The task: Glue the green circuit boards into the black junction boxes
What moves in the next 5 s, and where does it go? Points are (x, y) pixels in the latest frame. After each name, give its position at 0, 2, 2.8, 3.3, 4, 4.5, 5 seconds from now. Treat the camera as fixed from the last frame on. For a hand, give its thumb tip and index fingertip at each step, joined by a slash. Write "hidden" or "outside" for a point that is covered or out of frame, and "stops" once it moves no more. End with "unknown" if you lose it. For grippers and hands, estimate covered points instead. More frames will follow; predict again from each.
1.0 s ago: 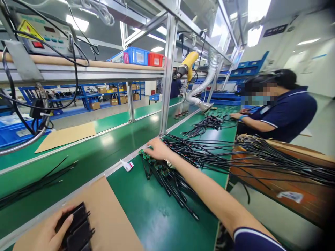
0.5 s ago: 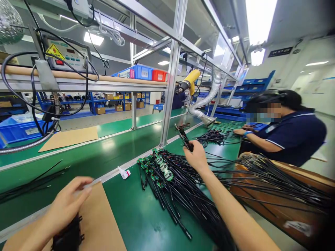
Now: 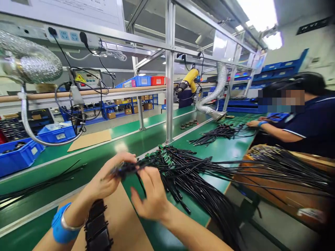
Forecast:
round green circuit board with black cables: hidden (82, 188) (95, 194) (92, 194) stops
round green circuit board with black cables: hidden (80, 213) (99, 227) (99, 227) (94, 205) (92, 207) (92, 207)
round green circuit board with black cables: hidden (66, 248) (95, 247) (95, 247) (95, 247) (96, 247) (92, 223)
left hand: (127, 173)/(134, 166) outside/(59, 239) (67, 216)/(66, 224) (68, 219)/(70, 215) (75, 217)/(76, 223) outside (74, 234)/(75, 239)
right hand: (140, 193)/(140, 176) (142, 116)/(148, 129) (100, 192)/(102, 190) (104, 192)/(102, 191) (108, 194)/(107, 198) outside/(100, 238) (108, 208)/(106, 213)

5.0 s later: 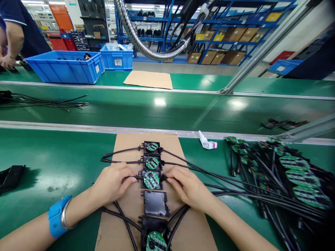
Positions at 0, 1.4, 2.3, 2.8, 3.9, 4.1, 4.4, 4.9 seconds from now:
round green circuit board with black cables: (156, 242) (159, 208) (159, 202) stops
round green circuit board with black cables: hidden outside (158, 239) (159, 242) (162, 246) stops
white glue tube with red label: (207, 142) (207, 142) (207, 142) (207, 142) (155, 154) (153, 152) (157, 152) (155, 153)
left hand: (134, 177)/(133, 179) (138, 202)/(136, 207) (123, 230)/(119, 238) (121, 240)/(118, 240) (169, 161)/(162, 160) (169, 159)/(163, 159) (170, 162)/(166, 163) (169, 158)/(164, 162)
right hand: (172, 177)/(168, 180) (177, 207)/(175, 207) (197, 235)/(202, 250) (196, 227)/(192, 230) (164, 159)/(169, 161) (165, 167)/(164, 159) (165, 165)/(171, 166) (165, 170)/(166, 165)

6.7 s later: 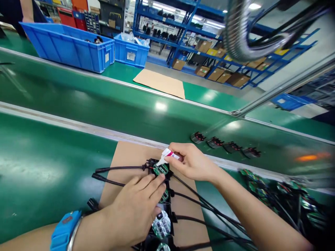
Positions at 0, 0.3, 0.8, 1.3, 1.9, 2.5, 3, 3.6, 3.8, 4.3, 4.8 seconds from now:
white glue tube with red label: (169, 155) (164, 159) (169, 162) (173, 163) (178, 166) (165, 184) (175, 190) (173, 184) (169, 180) (173, 217) (170, 223)
left hand: (162, 208)/(167, 186) (161, 209)/(166, 187) (160, 208)/(164, 187) (160, 207)/(165, 187) (159, 229)/(168, 206) (157, 240)/(164, 216) (157, 241)/(164, 217) (157, 237)/(164, 214) (155, 237)/(163, 214) outside outside
right hand: (165, 158)/(170, 162) (161, 160)/(164, 164) (166, 165)/(173, 169) (171, 165)/(179, 168) (174, 169)/(179, 174) (162, 187)/(168, 193) (173, 192)/(180, 199) (171, 186)/(177, 193) (166, 182)/(175, 189) (174, 220)/(179, 226) (171, 228)/(179, 237)

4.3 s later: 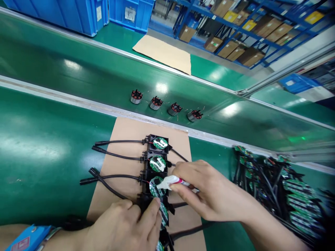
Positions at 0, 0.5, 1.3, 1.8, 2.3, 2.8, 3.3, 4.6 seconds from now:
white glue tube with red label: (171, 182) (164, 188) (172, 186) (170, 225) (172, 240) (180, 234) (188, 235) outside
left hand: (149, 223)/(159, 212) (143, 232)/(157, 208) (140, 231)/(156, 209) outside/(159, 248) outside/(157, 249) outside/(157, 248) outside outside
right hand: (173, 184)/(177, 188) (169, 190)/(176, 196) (175, 188)/(177, 193) (176, 222)/(179, 225) (177, 234)/(183, 242) (184, 228)/(185, 234) (188, 225)/(189, 228) outside

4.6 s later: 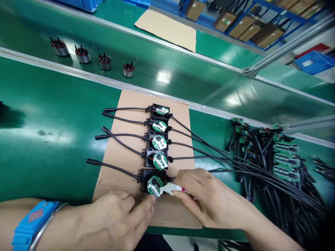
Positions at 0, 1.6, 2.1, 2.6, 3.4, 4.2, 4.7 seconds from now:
round green circuit board with black cables: (155, 186) (155, 186) (155, 186) (165, 185) (156, 178) stops
white glue tube with red label: (172, 188) (219, 110) stops
left hand: (135, 223)/(154, 210) (140, 216)/(153, 208) (133, 185)/(146, 181) (138, 190)/(144, 193) (143, 181)/(144, 185) (145, 186)/(144, 184) (151, 195)/(157, 191)
right hand: (177, 191)/(179, 196) (221, 98)/(219, 96) (230, 115)/(231, 113) (202, 199)/(190, 194) (169, 203)/(159, 179) (168, 202)/(155, 182) (178, 200)/(171, 191)

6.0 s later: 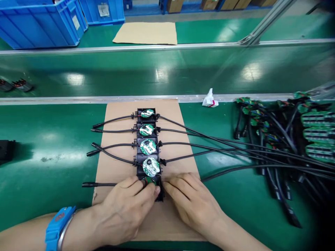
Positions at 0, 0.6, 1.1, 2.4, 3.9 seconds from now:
round green circuit board with black cables: (151, 181) (150, 181) (149, 196) stops
left hand: (146, 212)/(159, 189) (146, 212)/(158, 188) (129, 163)/(131, 164) (132, 162)/(136, 164) (134, 174)/(146, 173)
right hand: (173, 190)/(161, 184) (173, 190)/(160, 183) (174, 161)/(169, 162) (159, 179)/(149, 167) (171, 175)/(161, 170)

